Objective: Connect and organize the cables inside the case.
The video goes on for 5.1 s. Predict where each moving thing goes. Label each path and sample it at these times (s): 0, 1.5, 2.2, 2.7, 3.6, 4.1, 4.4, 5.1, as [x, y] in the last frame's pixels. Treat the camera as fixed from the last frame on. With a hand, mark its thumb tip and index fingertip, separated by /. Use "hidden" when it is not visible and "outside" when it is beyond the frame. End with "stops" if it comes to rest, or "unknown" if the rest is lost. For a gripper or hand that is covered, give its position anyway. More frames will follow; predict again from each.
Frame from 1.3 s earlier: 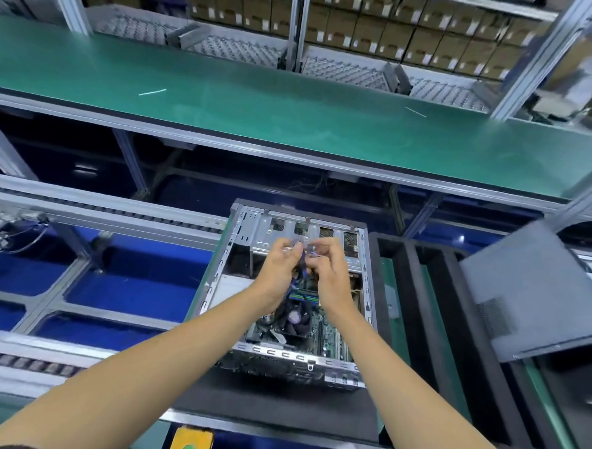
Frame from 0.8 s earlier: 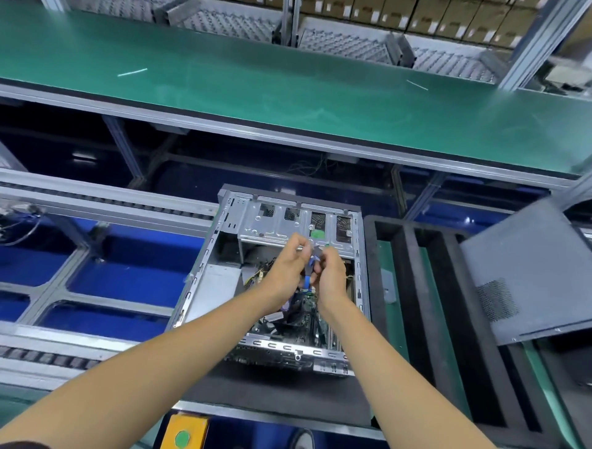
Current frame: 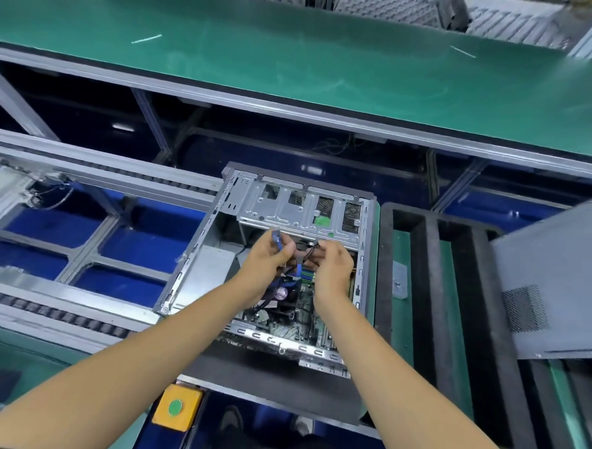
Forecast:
blue SATA data cable: [298, 271] [293, 290] [291, 297] [296, 304] [290, 304] [306, 304] [322, 286] [328, 281]
black power cable bundle: [309, 254] [327, 265] [328, 267] [323, 265] [304, 276] [326, 283] [333, 278] [338, 277]
left hand: [295, 244]/[290, 245] [292, 257]/[287, 246] [287, 248]/[287, 253] [295, 254]/[293, 252] [297, 257]/[297, 253] [318, 266]/[319, 260] [332, 265]/[328, 261] [337, 265]/[332, 260]
right hand: [324, 247]/[315, 245] [333, 256]/[335, 262] [330, 257]/[334, 267] [323, 260]/[328, 266] [310, 271]/[310, 279] [328, 272]/[326, 271] [337, 270]/[332, 270] [338, 265]/[334, 274]

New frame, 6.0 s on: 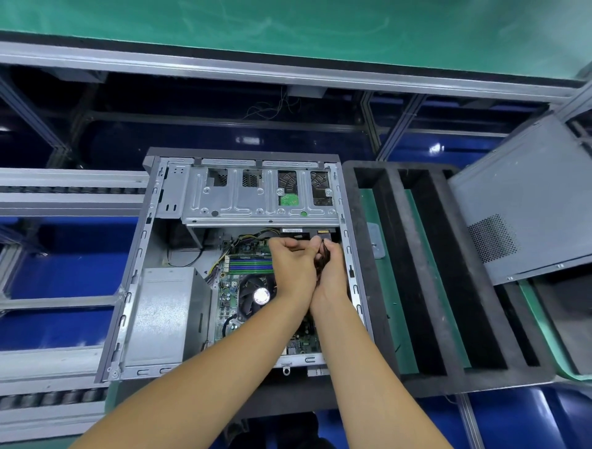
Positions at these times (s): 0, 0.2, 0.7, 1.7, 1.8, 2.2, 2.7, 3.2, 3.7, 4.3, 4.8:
blue SATA data cable: [312, 262] [311, 262] [312, 262] [305, 276] [301, 280] [294, 277] [284, 258] [316, 250] stops
black power cable bundle: [322, 256] [322, 256] [322, 253] [290, 311] [285, 309] [284, 307] [272, 274] [252, 261] [243, 254] [240, 258] [263, 244]
left hand: [316, 241]/[297, 242] [309, 239]/[298, 243] [310, 241]/[297, 244] [273, 316]/[281, 272] [267, 296]/[275, 275] [272, 269]/[267, 265] [262, 298]/[262, 302] [251, 234]/[253, 226] [235, 290]/[243, 274] [224, 277]/[236, 273] [224, 258]/[243, 252]
right hand: [320, 243]/[299, 244] [319, 243]/[310, 248] [319, 238]/[307, 242] [312, 265]/[317, 267] [307, 272]/[301, 264] [302, 280]/[296, 257] [295, 271]/[287, 258] [263, 283]/[254, 294] [256, 269]/[252, 275] [263, 238]/[262, 223] [270, 265]/[286, 268]

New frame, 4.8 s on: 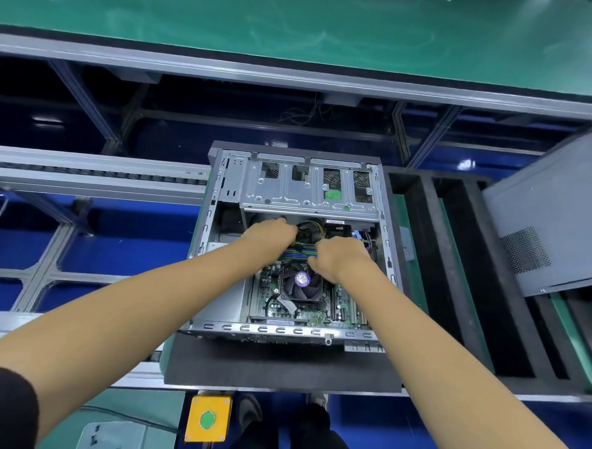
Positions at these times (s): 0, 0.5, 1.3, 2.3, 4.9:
black power cable bundle: [306, 233] [303, 235] [299, 233] [302, 232] [323, 235]
left hand: [270, 243]/[287, 239] [294, 243]/[291, 238] [278, 231]/[284, 233] [283, 236]/[280, 241] [290, 232]/[297, 232]
right hand: [312, 253]/[325, 258] [313, 251]/[311, 242] [303, 249]/[309, 251] [287, 276]/[297, 247] [300, 262]/[302, 257]

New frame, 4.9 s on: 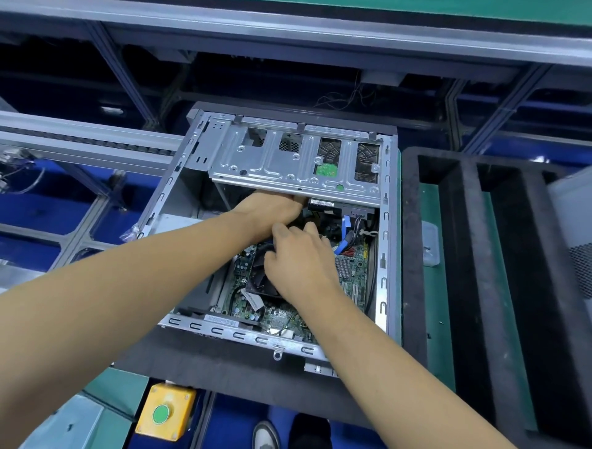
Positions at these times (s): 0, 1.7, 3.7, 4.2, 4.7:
black power cable bundle: [310, 219] [300, 213] [296, 221] [294, 220] [299, 213]
right hand: [273, 249]/[278, 244] [278, 248]/[283, 235] [303, 204]/[293, 206] [306, 198]/[294, 201] [337, 162]/[325, 158]

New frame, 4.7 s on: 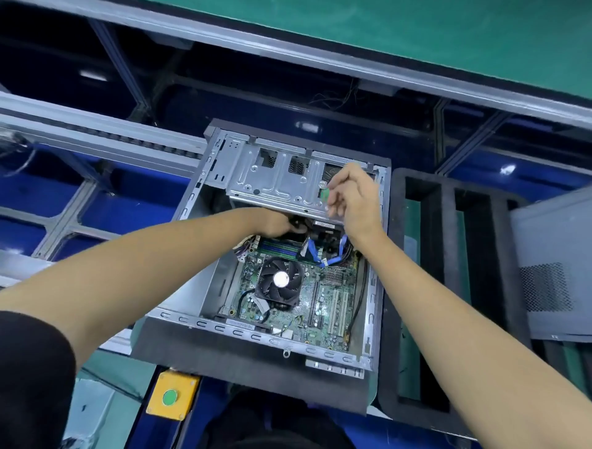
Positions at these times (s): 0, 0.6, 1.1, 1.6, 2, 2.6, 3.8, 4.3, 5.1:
black power cable bundle: [301, 226] [313, 233] [260, 225] hidden hidden hidden hidden hidden [295, 224]
white zip tie: hidden hidden hidden hidden hidden hidden outside outside [266, 234]
left hand: [298, 229]/[293, 225] [294, 232]/[292, 242] [234, 236]/[255, 222] outside outside outside outside outside [249, 220]/[254, 218]
right hand: [341, 194]/[332, 191] [323, 259]/[313, 250] [254, 238]/[252, 238] outside outside outside outside outside [287, 242]/[286, 254]

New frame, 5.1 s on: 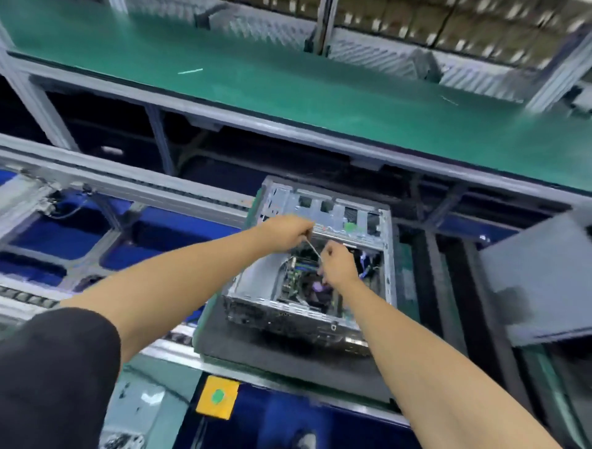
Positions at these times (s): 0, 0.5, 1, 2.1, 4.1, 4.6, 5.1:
white zip tie: [313, 247] [322, 263] [320, 257] hidden [321, 251] [319, 245] [315, 245]
left hand: [302, 236]/[304, 236] [320, 253]/[301, 250] [318, 257]/[301, 258] [321, 242]/[314, 247] [300, 244]/[299, 240] unknown
right hand: [326, 253]/[326, 262] [329, 270]/[330, 283] [324, 261]/[326, 273] [321, 253]/[324, 266] [321, 255]/[324, 257] [331, 252]/[327, 255] [319, 256]/[318, 256]

